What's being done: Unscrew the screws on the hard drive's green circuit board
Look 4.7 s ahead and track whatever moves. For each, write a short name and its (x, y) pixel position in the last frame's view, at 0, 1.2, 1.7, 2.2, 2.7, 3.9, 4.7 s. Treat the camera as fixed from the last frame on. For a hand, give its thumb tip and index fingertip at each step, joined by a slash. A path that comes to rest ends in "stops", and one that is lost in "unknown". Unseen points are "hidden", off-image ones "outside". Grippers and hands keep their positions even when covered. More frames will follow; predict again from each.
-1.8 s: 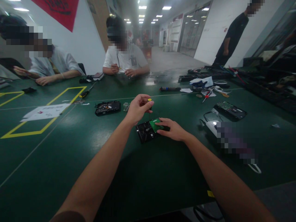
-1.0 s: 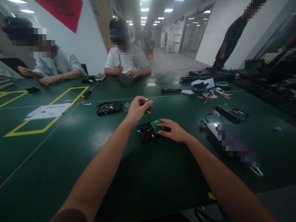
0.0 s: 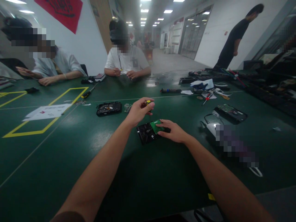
left hand: (155, 103)/(154, 101) (156, 105)/(152, 103) (152, 100)/(153, 103) (151, 99)/(154, 100) (156, 103)/(151, 102) (151, 98)/(153, 100) (153, 101)/(155, 98)

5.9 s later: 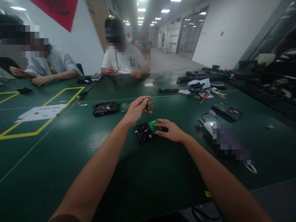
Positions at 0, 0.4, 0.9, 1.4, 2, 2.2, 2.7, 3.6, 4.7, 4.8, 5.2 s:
left hand: (149, 100)/(151, 98) (152, 105)/(149, 102) (149, 100)/(152, 100) (152, 103)/(151, 102) (153, 106)/(149, 101) (152, 104)/(152, 102) (150, 100)/(152, 103) stops
right hand: (157, 133)/(154, 125) (157, 133)/(154, 125) (157, 133)/(154, 125) (157, 133)/(154, 125) (157, 133)/(154, 125) (157, 133)/(154, 125) (156, 140)/(154, 125) stops

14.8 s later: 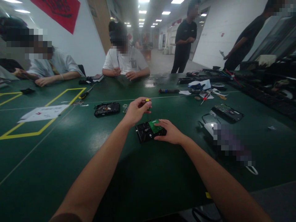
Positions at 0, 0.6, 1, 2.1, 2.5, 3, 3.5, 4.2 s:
yellow and black screwdriver: (148, 109) (144, 105) (140, 101) (134, 97) (138, 110) (127, 134) (124, 137) (129, 131)
left hand: (152, 102)/(151, 101) (148, 98)/(147, 97) (141, 94)/(141, 94) (141, 97)/(141, 94) (144, 110)/(145, 108) (144, 135)/(139, 123) (144, 142)/(141, 123) (149, 132)/(148, 119)
right hand: (156, 139)/(155, 125) (156, 139)/(156, 123) (124, 171)/(121, 170) (169, 111)/(169, 108) (169, 111)/(169, 112) (157, 118)/(157, 118) stops

